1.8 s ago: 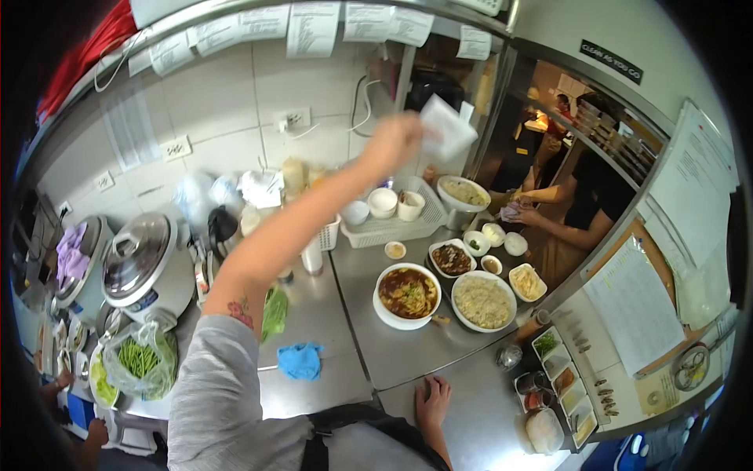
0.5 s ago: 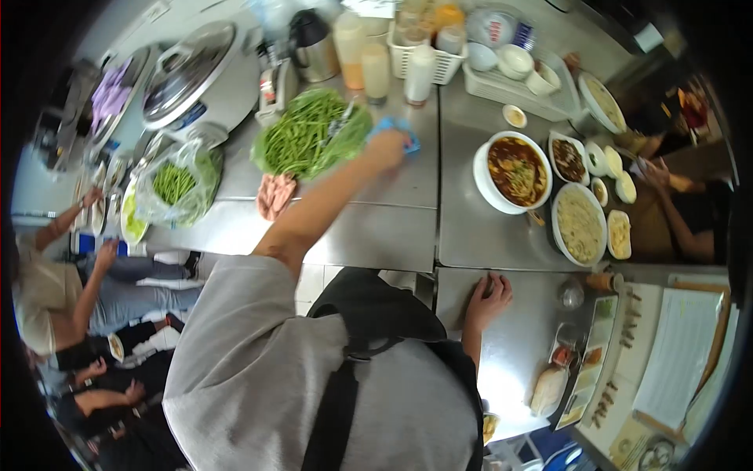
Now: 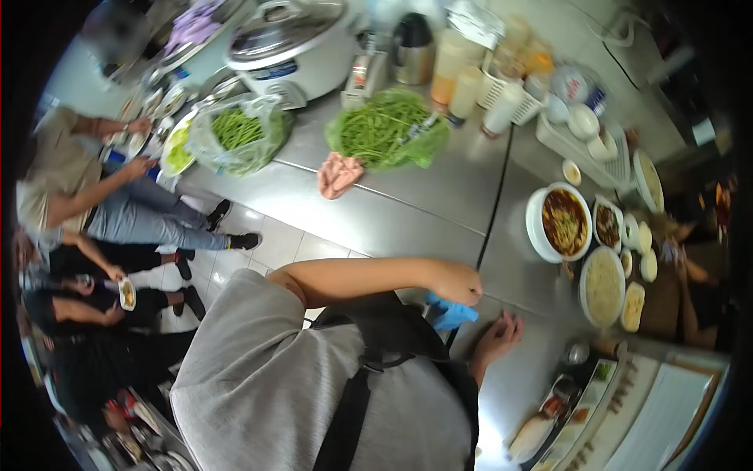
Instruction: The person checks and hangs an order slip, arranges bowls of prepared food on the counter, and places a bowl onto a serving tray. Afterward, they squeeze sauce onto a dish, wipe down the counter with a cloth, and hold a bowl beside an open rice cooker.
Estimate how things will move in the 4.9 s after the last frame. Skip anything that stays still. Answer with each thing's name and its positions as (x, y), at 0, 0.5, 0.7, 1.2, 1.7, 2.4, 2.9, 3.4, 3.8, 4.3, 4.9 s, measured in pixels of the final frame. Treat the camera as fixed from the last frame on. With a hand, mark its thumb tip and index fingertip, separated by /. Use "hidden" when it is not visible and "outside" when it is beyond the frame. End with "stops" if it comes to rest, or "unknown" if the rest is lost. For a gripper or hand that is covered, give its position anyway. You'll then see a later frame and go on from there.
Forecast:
blue cloth: (449, 312) (457, 289) (465, 291) (461, 274) (454, 265) (476, 274) (499, 284) (496, 326) (508, 358) (506, 403) (525, 395)
pink cloth: (339, 174) (339, 174) (339, 174) (301, 128) (315, 130) (306, 137) stops
square white bowl of stew with egg: (127, 294) (127, 294) (127, 294) (127, 294) (127, 294) (127, 294) (282, 187) (336, 182) (433, 244) (504, 324) (521, 322)
left hand: (474, 302)/(465, 302) (465, 284)/(472, 284) (404, 224)/(408, 212) (290, 126)/(286, 122) (308, 146)/(307, 134) (155, 162)/(168, 165) (272, 162)/(268, 165) (306, 160)/(304, 155) (417, 205)/(422, 195) (542, 325)/(548, 322) (545, 293)/(543, 289)
right hand: (501, 320)/(509, 313) (454, 284)/(460, 268) (464, 276)/(470, 271) (460, 275)/(476, 264) (450, 266)/(456, 252) (478, 263)/(466, 258) (527, 278)/(519, 264) (517, 322)/(516, 313) (540, 353)/(533, 348) (515, 416)/(520, 412) (542, 376)/(545, 380)

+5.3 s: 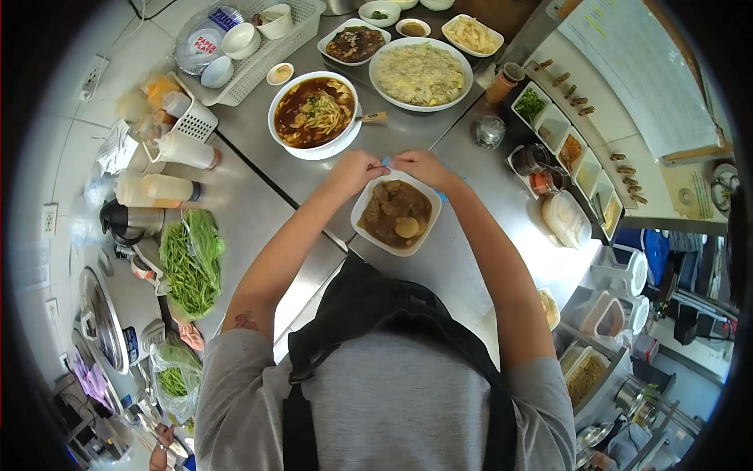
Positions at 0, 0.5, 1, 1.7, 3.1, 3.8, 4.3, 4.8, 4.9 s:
blue cloth: (429, 186) (472, 193) (471, 231) (447, 278) (467, 262) stops
square white bowl of stew with egg: (397, 213) (399, 216) (411, 218) (486, 198) stops
left hand: (386, 173)/(379, 173) (384, 180)/(378, 177) (371, 215)/(373, 216) (362, 232)/(369, 236) (450, 194)/(449, 187) (429, 207)/(430, 197) stops
right hand: (388, 165)/(391, 167) (436, 203)/(446, 199) (449, 238)/(451, 245) (442, 296)/(442, 290) (621, 213)/(618, 219) (612, 220)/(613, 220) (625, 218)/(626, 221) (614, 223)/(615, 226) (611, 223)/(612, 227)

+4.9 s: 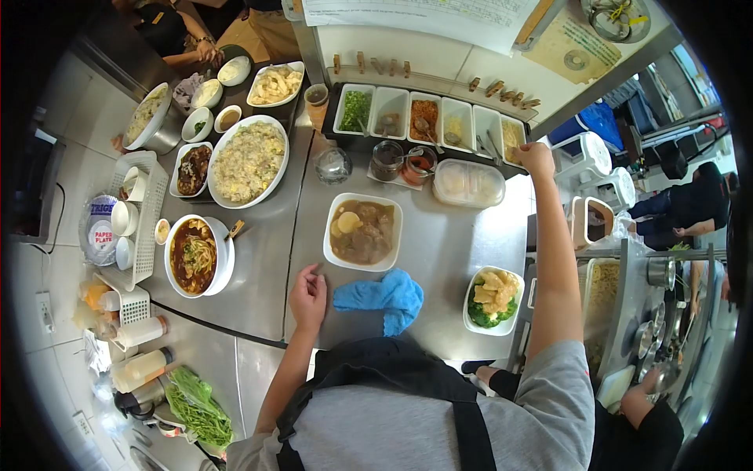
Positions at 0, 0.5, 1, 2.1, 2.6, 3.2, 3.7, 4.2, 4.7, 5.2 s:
blue cloth: (384, 298) (384, 298) (384, 298) (387, 300) (375, 303) (372, 302) (370, 305) (365, 364) (388, 304) (379, 316)
white translucent squeeze bottle: (141, 332) (141, 332) (141, 332) (141, 332) (141, 332) (141, 332) (142, 328) (328, 304) (447, 224) (404, 228)
left hand: (321, 277)/(315, 266) (321, 277)/(315, 266) (322, 278)/(315, 266) (354, 312)/(348, 301) (293, 328)/(273, 322) (144, 360)/(139, 381) (141, 319)/(132, 334) (347, 347)/(318, 305) (360, 317)/(357, 306) (344, 340)/(336, 325)
right hand: (517, 150)/(522, 151) (530, 132)/(536, 133) (533, 131)/(538, 132) (375, 233)/(375, 224) (387, 321)/(386, 303) (383, 299)/(387, 299) (383, 309)/(387, 300) (338, 329)/(331, 284) (447, 225)/(417, 206) (429, 245)/(413, 199)

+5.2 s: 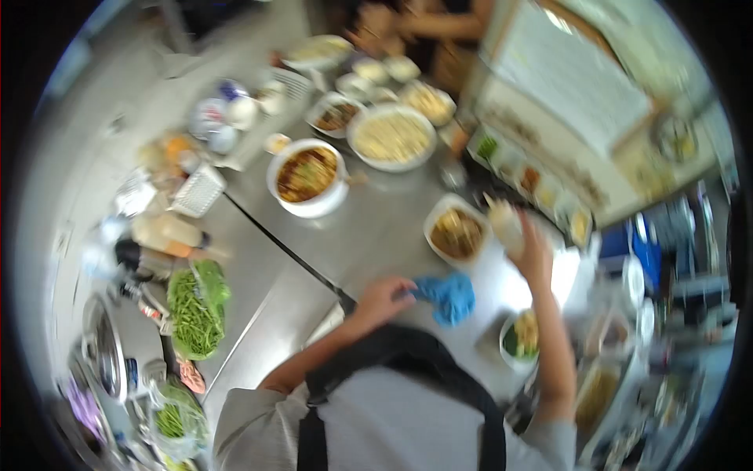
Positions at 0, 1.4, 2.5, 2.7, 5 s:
white translucent squeeze bottle: (508, 228) (211, 238) stops
white printed order slip: hidden hidden (271, 197) (291, 184) hidden
wooden clothespin: hidden hidden (482, 101) (461, 151) (401, 189)
left hand: (412, 302)/(411, 286) (103, 89)/(112, 80) (268, 217)/(264, 191) (284, 203)/(282, 178) unknown
right hand: (513, 253)/(523, 211) (459, 297)/(458, 294) (489, 100)/(492, 98) (470, 160)/(469, 161) unknown

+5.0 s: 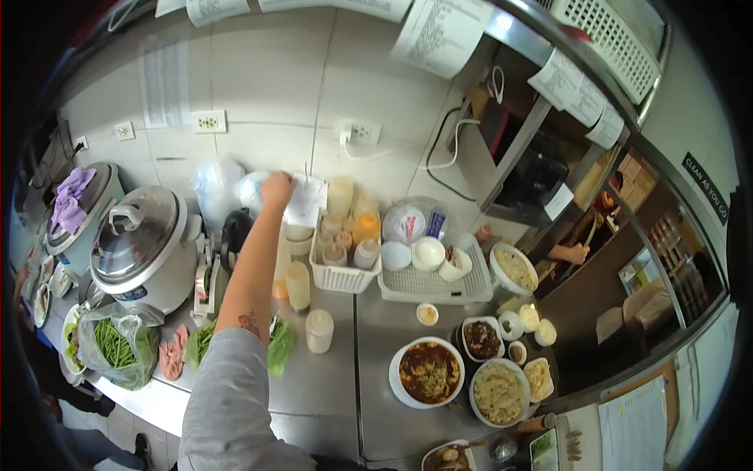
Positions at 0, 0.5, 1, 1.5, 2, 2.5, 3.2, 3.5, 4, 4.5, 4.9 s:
white translucent squeeze bottle: (319, 331) (319, 331) (319, 331) (319, 331) (319, 331) (319, 331) (324, 329) (365, 395) outside hidden hidden
yellowish squeeze bottle with dark sauce: (298, 286) (298, 286) (298, 286) (298, 286) (298, 286) (298, 286) (298, 286) (298, 286) (303, 280) (330, 311) (294, 327)
white printed order slip: hidden hidden (301, 178) (292, 189) (302, 198) stops

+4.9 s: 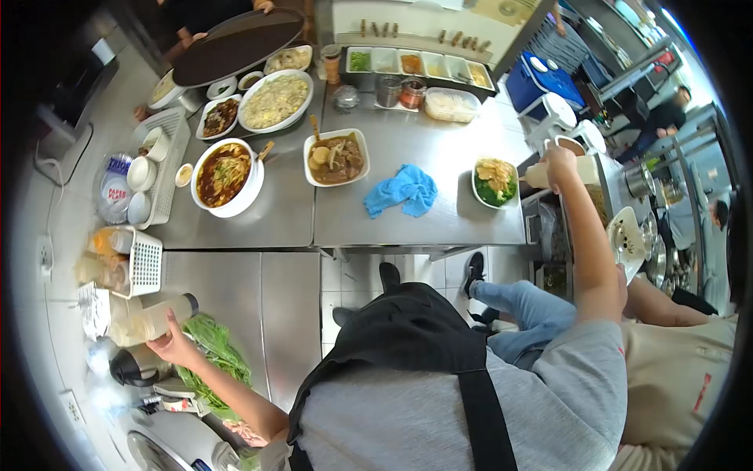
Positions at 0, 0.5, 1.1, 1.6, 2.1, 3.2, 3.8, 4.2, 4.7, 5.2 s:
round white bowl of noodle soup on a plate: (227, 177) (227, 177) (227, 177) (227, 177) (227, 177) (198, 147) (192, 27) (203, 21) (137, 69) (137, 69)
white translucent squeeze bottle: (559, 173) (293, 160) (176, 275) stops
yellowish squeeze bottle with dark sauce: (155, 319) (165, 394) (186, 406) (152, 316) (144, 314) (144, 314) (144, 314) (144, 314) (144, 314) (145, 320)
left hand: (167, 312)/(148, 318) (171, 391)/(152, 401) (194, 402)/(172, 412) (158, 313)/(144, 320) (179, 231)/(174, 226) (167, 173)/(182, 174) (167, 60)/(180, 63) (182, 55)/(193, 59) (171, 92)/(183, 82) (164, 310)/(144, 335)
right hand: (551, 174)/(547, 165) (307, 194)/(284, 140) (185, 296)/(171, 254) (310, 224)/(302, 211) (270, 164)/(274, 168) (245, 115)/(244, 122) (253, 9)/(252, 21) (257, 13)/(259, 25) (273, 21)/(271, 28) (306, 122)/(304, 127)

